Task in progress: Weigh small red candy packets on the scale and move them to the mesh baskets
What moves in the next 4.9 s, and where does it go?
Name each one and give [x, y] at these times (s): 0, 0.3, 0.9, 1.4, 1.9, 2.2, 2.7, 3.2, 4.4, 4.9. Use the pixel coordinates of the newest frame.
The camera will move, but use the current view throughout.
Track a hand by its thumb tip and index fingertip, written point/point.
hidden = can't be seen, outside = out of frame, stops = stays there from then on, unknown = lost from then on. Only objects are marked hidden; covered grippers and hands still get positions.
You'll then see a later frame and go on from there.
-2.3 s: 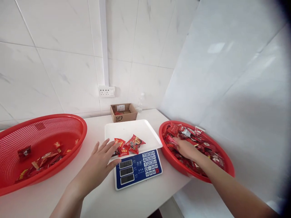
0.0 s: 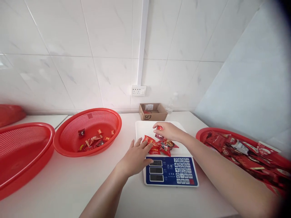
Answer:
small orange-red candy with yellow lettering: [160, 128] [162, 130] [196, 143] [218, 158] [213, 163] [210, 167] [198, 158] [189, 151] [169, 135] [179, 148]
left hand: [152, 159]/[154, 145] [150, 155]/[151, 141] [148, 147]/[149, 136] [143, 143]/[145, 139] [143, 140]/[145, 136] [145, 151]/[145, 145] [142, 148]/[146, 147] [141, 145]/[147, 141] [153, 150]/[152, 137] [155, 148]/[154, 136]
right hand: [154, 131]/[152, 129] [160, 132]/[154, 130] [189, 144]/[186, 129] [209, 159]/[210, 144] [210, 159]/[204, 156] [207, 158]/[202, 161] [202, 160]/[196, 160] [181, 152]/[179, 144] [164, 135]/[161, 129] [173, 149]/[171, 142]

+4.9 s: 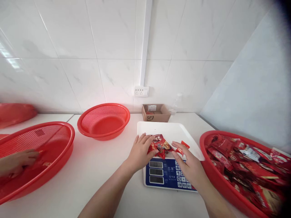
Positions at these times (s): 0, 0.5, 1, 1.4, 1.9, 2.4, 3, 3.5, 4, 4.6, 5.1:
round red mesh basket: [104, 122] [104, 122] [107, 123] [110, 137] [105, 148] stops
small orange-red candy with yellow lettering: [181, 151] [191, 162] [202, 177] [201, 177] [193, 171] hidden hidden hidden hidden hidden hidden
red snack packet with cookie picture: [164, 147] [164, 147] [164, 147] [164, 147] [164, 147] [165, 149] [152, 138] [111, 161] stops
small red candy with yellow lettering: [149, 141] [149, 141] [149, 141] [149, 141] [149, 141] [149, 141] [149, 141] [149, 141] [132, 143] [93, 163] [93, 163]
red candy packet with gold print: [154, 151] [154, 151] [154, 151] [154, 151] [154, 151] [154, 151] [154, 151] [153, 149] [138, 143] [144, 138] [144, 136]
left hand: [155, 149]/[155, 137] [141, 135]/[139, 125] [111, 141]/[109, 135] [124, 156]/[124, 148] [145, 153]/[150, 148] [130, 140]/[136, 134] [129, 173]/[133, 158] [125, 172]/[130, 158] stops
right hand: [173, 151]/[172, 143] [184, 161]/[182, 153] [194, 174]/[190, 167] [192, 174]/[189, 167] [184, 170]/[181, 162] [171, 154]/[167, 143] [160, 139]/[157, 133] [152, 149]/[152, 150] [132, 147]/[131, 140] [145, 142]/[140, 136] [142, 137]/[140, 136]

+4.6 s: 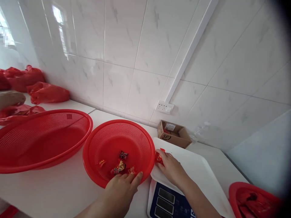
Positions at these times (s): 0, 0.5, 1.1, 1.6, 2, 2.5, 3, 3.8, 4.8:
small orange-red candy with yellow lettering: hidden hidden hidden [154, 171] [161, 204] [182, 185] [172, 175] stops
dark red packet with white logo: hidden hidden [173, 166] [131, 164] [131, 164] [131, 164] hidden hidden hidden
red candy packet with gold print: [160, 159] [163, 157] [133, 173] [133, 173] [133, 173] hidden hidden hidden hidden
left hand: [132, 190]/[141, 175] [132, 190]/[141, 176] [131, 189]/[141, 176] [140, 192]/[144, 181] [166, 209]/[164, 212] [178, 185]/[176, 177] [138, 172]/[147, 166] [194, 190]/[191, 177] [170, 175]/[171, 156]
right hand: [159, 164]/[154, 154] [160, 157]/[157, 155] [178, 172]/[171, 166] [152, 166]/[145, 157] [159, 214]/[150, 175] outside/[196, 197] outside outside outside

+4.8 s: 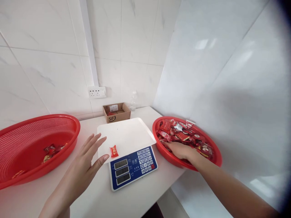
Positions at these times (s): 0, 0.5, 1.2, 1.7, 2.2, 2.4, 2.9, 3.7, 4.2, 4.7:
gold and red snack packet: hidden hidden [168, 127] [115, 150] stops
red candy packet with white lettering: hidden hidden hidden [130, 141] [125, 145] stops
small red and white candy: hidden hidden [176, 121] [126, 138] [130, 135] [122, 137] [116, 139] stops
square red packet with cream logo: hidden hidden hidden hidden hidden hidden hidden hidden [174, 141] [119, 169]
left hand: [106, 155]/[105, 138] [106, 157]/[105, 141] [106, 157]/[107, 142] [112, 164]/[112, 148] [112, 166]/[113, 151] [112, 165]/[113, 150] [110, 165]/[112, 149] [107, 157]/[108, 144] [107, 157]/[109, 144] [115, 159]/[114, 138]
right hand: [166, 148]/[163, 144] [168, 141]/[163, 137] [170, 123]/[169, 118] [124, 144]/[122, 139] [125, 138]/[124, 134] [125, 140]/[123, 137] [120, 138]/[117, 137] [162, 142]/[160, 145] [166, 134]/[166, 130] [113, 159]/[105, 158]

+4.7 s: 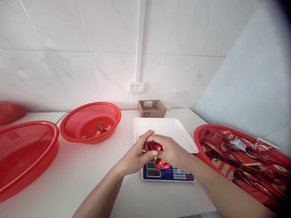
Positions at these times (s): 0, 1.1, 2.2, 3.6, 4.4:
red candy packet with white lettering: [160, 141] [160, 141] [147, 143] [159, 147] [159, 147]
square red packet with cream logo: [160, 161] [166, 134] [165, 141] stops
red packet with silver edge: [152, 147] hidden hidden [157, 135] [157, 135]
left hand: [157, 151]/[154, 131] [136, 133]/[137, 125] [152, 149]/[149, 140] [139, 134]/[139, 129] [132, 132]/[133, 127]
right hand: [153, 150]/[146, 146] [163, 124]/[158, 122] [151, 145]/[150, 148] [169, 136]/[165, 131] [197, 158]/[194, 155]

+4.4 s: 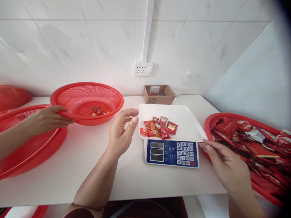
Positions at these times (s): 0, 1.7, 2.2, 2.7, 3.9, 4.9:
small orange-red candy with yellow lettering: [144, 131] [136, 131] [108, 128] stops
gold and red snack packet: [152, 129] [152, 129] [152, 129] [152, 129] [147, 129] [116, 131]
square red packet with cream logo: [171, 128] [171, 128] [171, 128] [171, 128] [171, 128] [154, 123]
left hand: [137, 117]/[138, 113] [135, 132]/[138, 130] [156, 130]/[155, 124] [124, 124]/[127, 121] [125, 147]/[132, 137] [130, 149]/[133, 138]

